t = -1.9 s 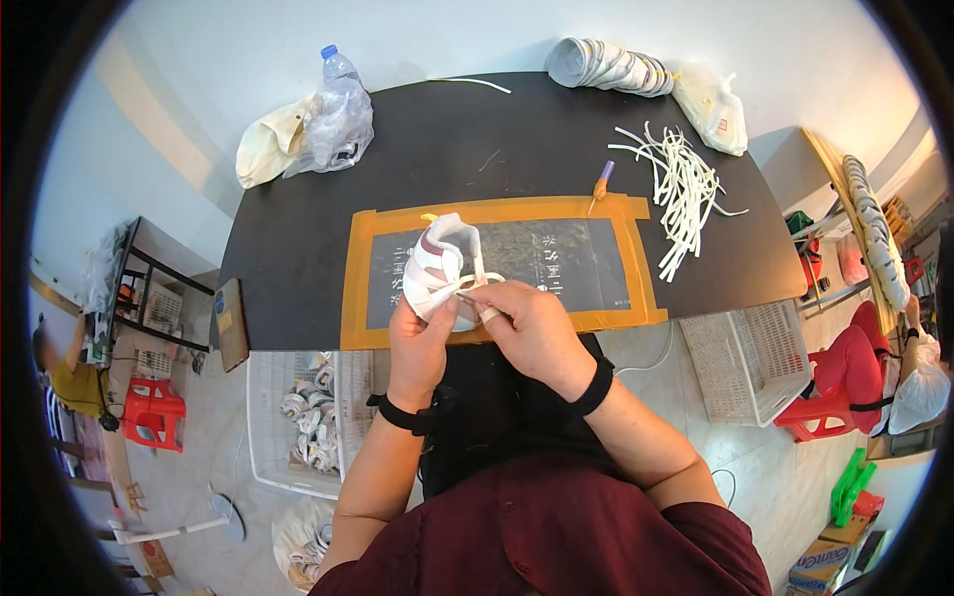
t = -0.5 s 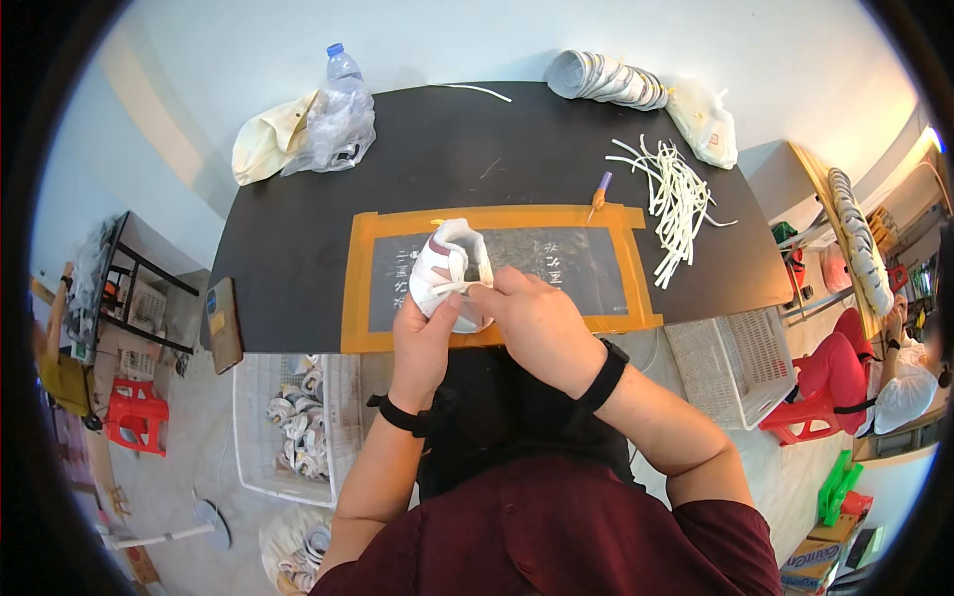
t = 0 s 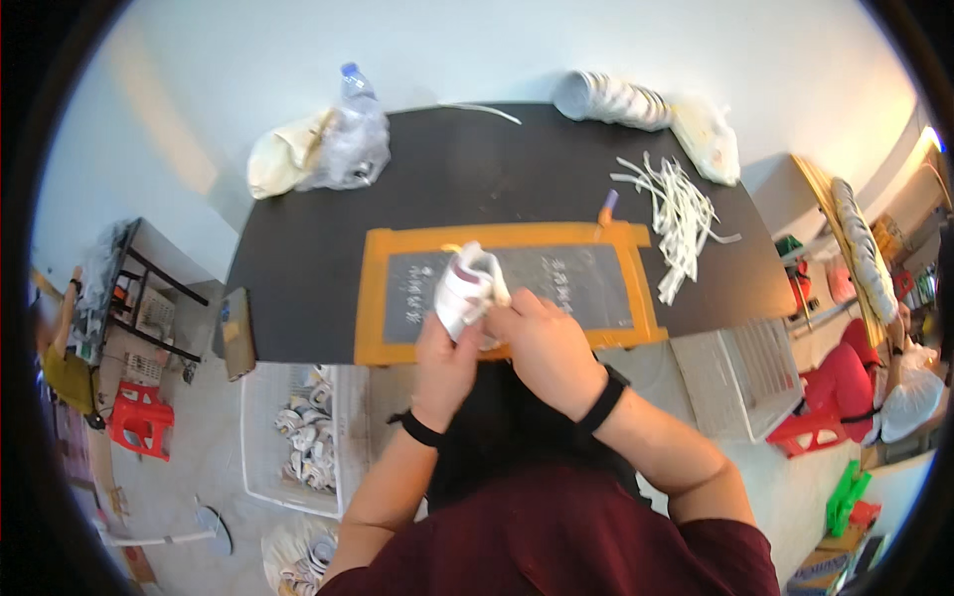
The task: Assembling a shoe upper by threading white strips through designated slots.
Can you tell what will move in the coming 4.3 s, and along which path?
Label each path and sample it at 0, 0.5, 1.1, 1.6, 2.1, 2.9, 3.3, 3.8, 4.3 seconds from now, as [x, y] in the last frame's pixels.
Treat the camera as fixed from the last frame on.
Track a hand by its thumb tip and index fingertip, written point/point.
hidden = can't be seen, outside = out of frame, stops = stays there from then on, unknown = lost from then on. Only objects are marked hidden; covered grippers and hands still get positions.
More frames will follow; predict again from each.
left hand: [474, 322]/[470, 300] [486, 333]/[485, 304] [496, 334]/[491, 318] [486, 331]/[485, 323] [476, 322]/[474, 318] [470, 318]/[468, 303] [465, 313]/[464, 297] [475, 323]/[474, 312] [477, 319]/[474, 317]
right hand: [511, 338]/[503, 329] [518, 336]/[506, 326] [511, 331]/[509, 324] [501, 325]/[504, 323] [490, 322]/[488, 316] stops

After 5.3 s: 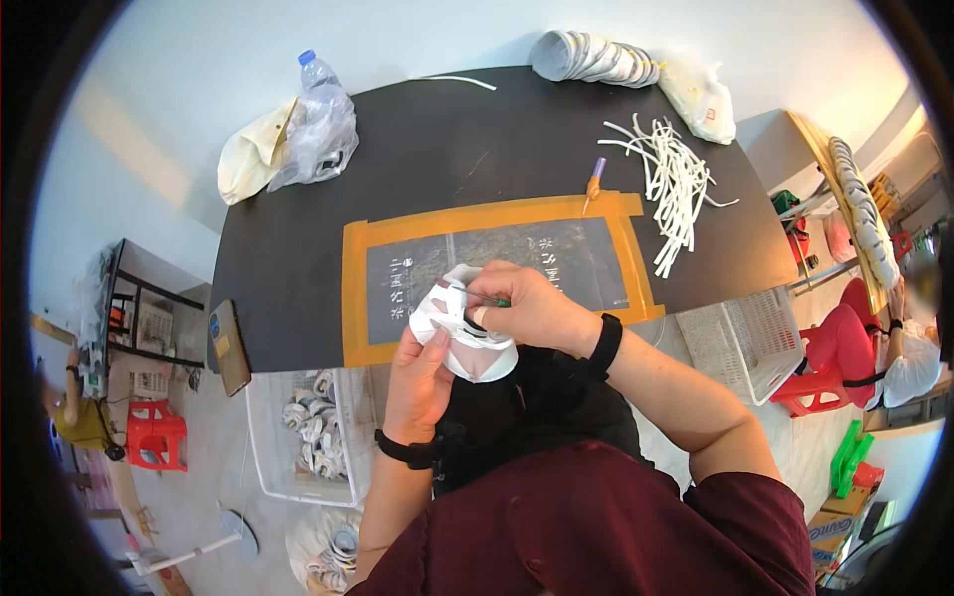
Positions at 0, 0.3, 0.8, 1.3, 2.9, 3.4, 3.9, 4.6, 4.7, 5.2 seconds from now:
white and pink shoe upper: [462, 328] [459, 325] [463, 322] [463, 328] [439, 329] [445, 330] [455, 327] [447, 298] [437, 298] [439, 281]
white strip: [467, 331] [459, 329] [472, 303] [461, 334] [441, 323] [451, 322] [461, 320] [456, 285] [448, 284] [458, 271]
green-handled awl: [496, 301] [483, 304] [514, 250] [524, 257] [552, 304] [512, 311] [521, 319] [510, 304] [503, 309] [499, 305]
left hand: [441, 331]/[437, 298] [439, 329]/[432, 306] [441, 331]/[434, 311] [436, 336]/[431, 314] [408, 303]/[416, 287] [420, 299]/[431, 283] [430, 297]/[443, 282] [447, 351]/[431, 335] [462, 336]/[442, 312] [453, 315]/[448, 297]
right hand: [475, 313]/[467, 308] [470, 326]/[461, 317] [501, 265]/[505, 259] [503, 270]/[495, 266] [524, 320]/[518, 311] [488, 324]/[470, 316] [490, 333]/[485, 319] [477, 305]/[480, 299] [469, 308]/[473, 302] [465, 306]/[468, 304]

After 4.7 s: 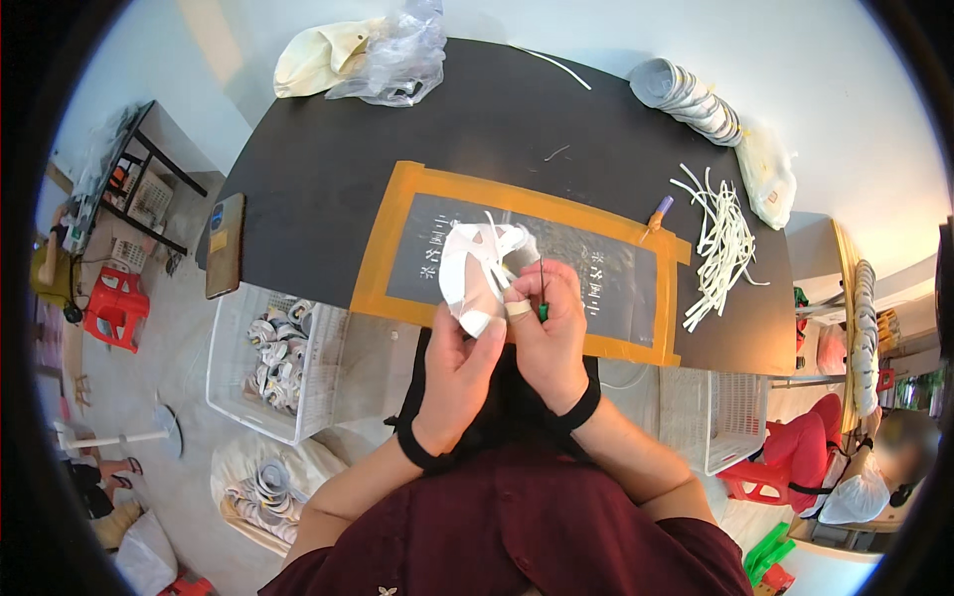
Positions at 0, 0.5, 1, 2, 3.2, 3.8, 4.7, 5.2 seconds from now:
white and pink shoe upper: [480, 271] [489, 255] [518, 264] [526, 275] [479, 300] [477, 304] [481, 305] [474, 300]
white strip: [496, 261] [512, 252] [540, 263] [547, 273] [492, 304] stops
left hand: [495, 320]/[479, 287] [492, 295]/[491, 274] [509, 315]/[499, 298] [508, 327]/[505, 309] [473, 282]/[475, 261] [472, 292]/[480, 261] [472, 304]/[482, 278] [464, 285]/[476, 256]
right hand: [509, 294]/[515, 289] [507, 291]/[510, 289] [521, 303]/[521, 307] [529, 312]/[521, 311] [499, 302]/[499, 303] [494, 308]/[491, 304] [488, 311]/[486, 294] [505, 302]/[493, 304]

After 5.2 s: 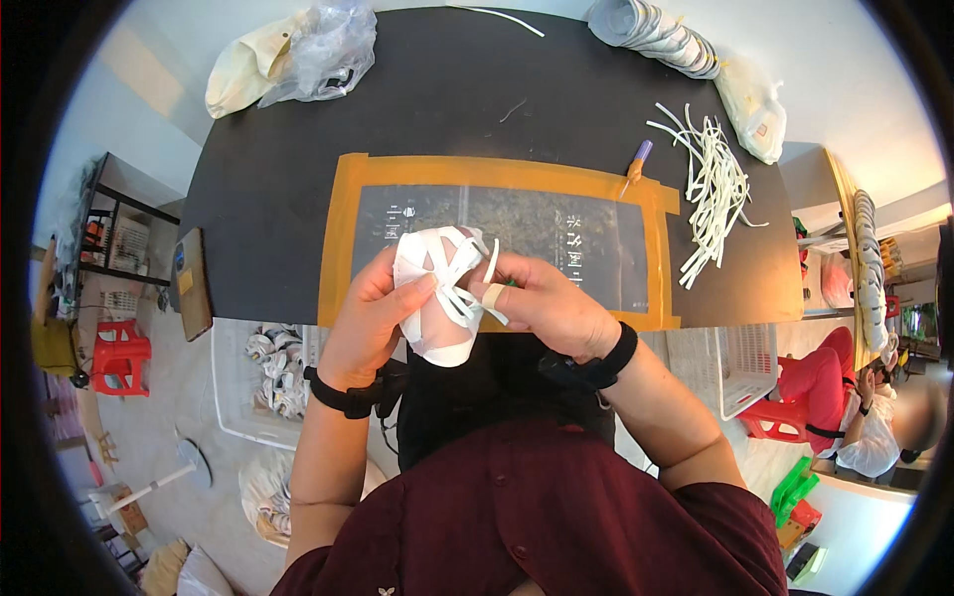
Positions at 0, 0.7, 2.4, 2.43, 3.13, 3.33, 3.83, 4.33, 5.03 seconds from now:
white and pink shoe upper: [441, 294] [409, 300] [461, 290] [461, 290] [465, 292] [465, 293] [464, 289] [466, 246] [474, 249]
white strip: [465, 291] [429, 294] [494, 273] [493, 274] [502, 281] [501, 282] [500, 279] [502, 241] [511, 243]
green-handled awl: [508, 283] [524, 305] [535, 322] [535, 323] [537, 328] [534, 330] [526, 319] [519, 307] [516, 299]
left hand: [426, 280]/[437, 244] [387, 261]/[425, 245] [483, 347]/[476, 303] [482, 347]/[476, 303] [484, 344]/[480, 308] [483, 343]/[479, 307] [481, 332]/[476, 301] [481, 290]/[478, 267] [487, 292]/[480, 272]
right hand: [474, 291]/[464, 292] [485, 310]/[474, 292] [499, 311]/[503, 307] [500, 310]/[502, 307] [503, 314]/[509, 318] [504, 314]/[509, 319] [511, 312]/[509, 315] [514, 313]/[508, 300] [527, 310]/[515, 292]

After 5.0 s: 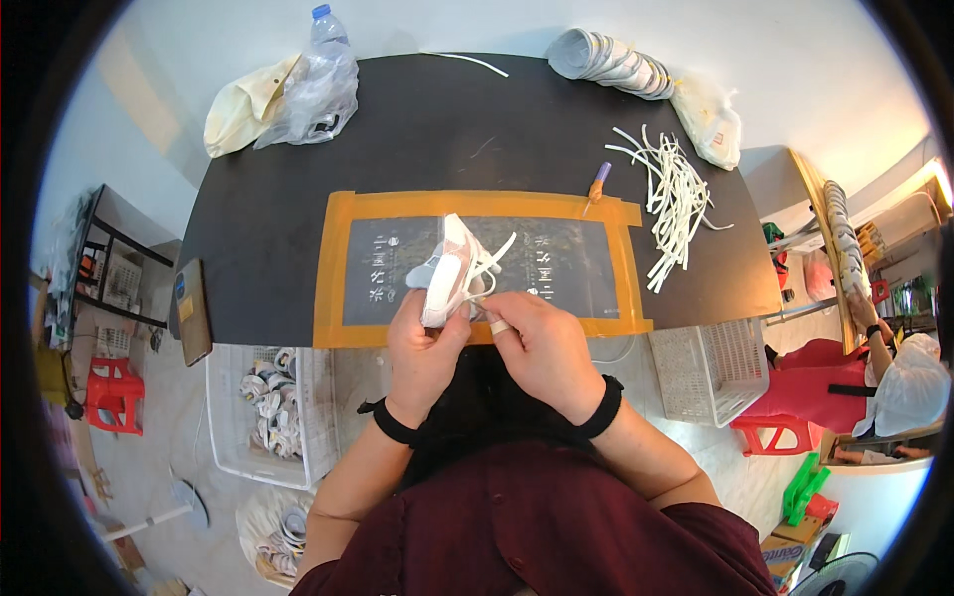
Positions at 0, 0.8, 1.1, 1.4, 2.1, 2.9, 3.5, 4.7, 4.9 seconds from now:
white and pink shoe upper: [450, 271] [442, 257] [438, 257] [439, 260] [441, 254] [438, 256] [437, 261] [434, 321] [435, 318]
white strip: [483, 264] [473, 250] [466, 250] [467, 254] [463, 246] [466, 245] [447, 248] [449, 293] [447, 292]
left hand: [464, 310]/[457, 293] [443, 302]/[442, 294] [436, 300]/[439, 296] [439, 300]/[440, 298] [435, 284]/[439, 275] [434, 286]/[441, 274] [426, 275]/[432, 263] [428, 323]/[437, 312] [414, 309]/[429, 303]
right hand: [501, 323]/[489, 307] [468, 306]/[466, 292] [452, 308]/[444, 275] [457, 311]/[459, 297] [457, 299]/[458, 288] [448, 304]/[460, 294] [488, 325]/[488, 313] [469, 339]/[459, 328] [471, 344]/[469, 337]

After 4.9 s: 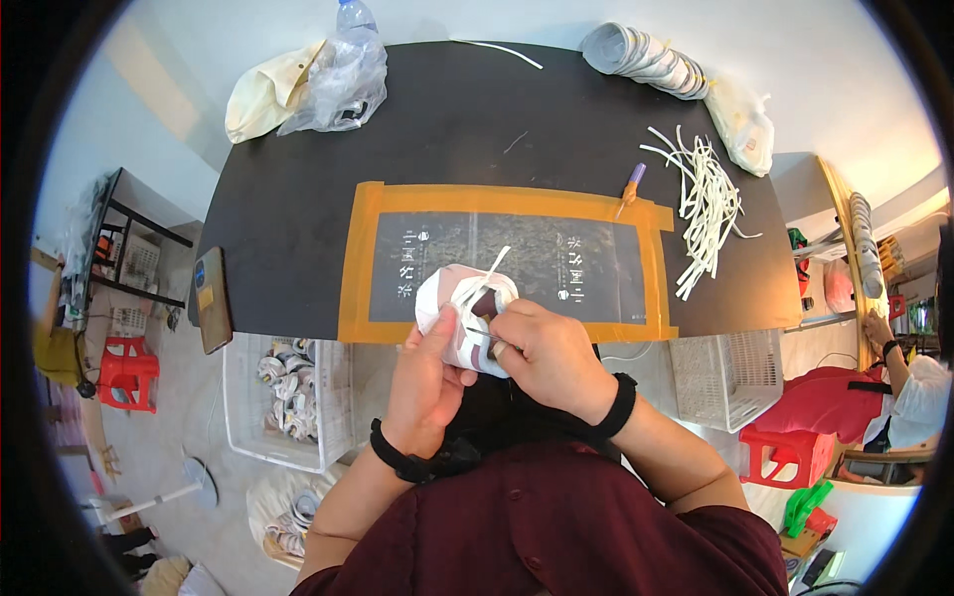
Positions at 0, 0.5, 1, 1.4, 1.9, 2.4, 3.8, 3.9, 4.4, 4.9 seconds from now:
white and pink shoe upper: [465, 316] [469, 314] [459, 323] [481, 375] [470, 271] [517, 303] [508, 298] [509, 298] [490, 293] [481, 292]
white strip: [479, 289] [482, 284] [471, 281] [509, 358] [502, 278] [523, 319] [515, 306] [515, 307] [511, 307] [508, 304]
left hand: [444, 305]/[459, 300] [446, 299]/[455, 294] [414, 310]/[442, 306] [389, 344]/[449, 316] [493, 312]/[466, 255] [505, 322]/[520, 287] [514, 309]/[508, 271] [515, 311]/[509, 273] [493, 300]/[488, 267] [488, 316]/[484, 277]
right hand: [501, 344]/[499, 337] [504, 352]/[504, 348] [573, 290]/[560, 291] [533, 320]/[514, 325] [521, 294]/[516, 284] [546, 329]/[541, 313] [536, 318]/[537, 309] [537, 319]/[537, 310] [550, 322]/[549, 315] [520, 336]/[517, 331]

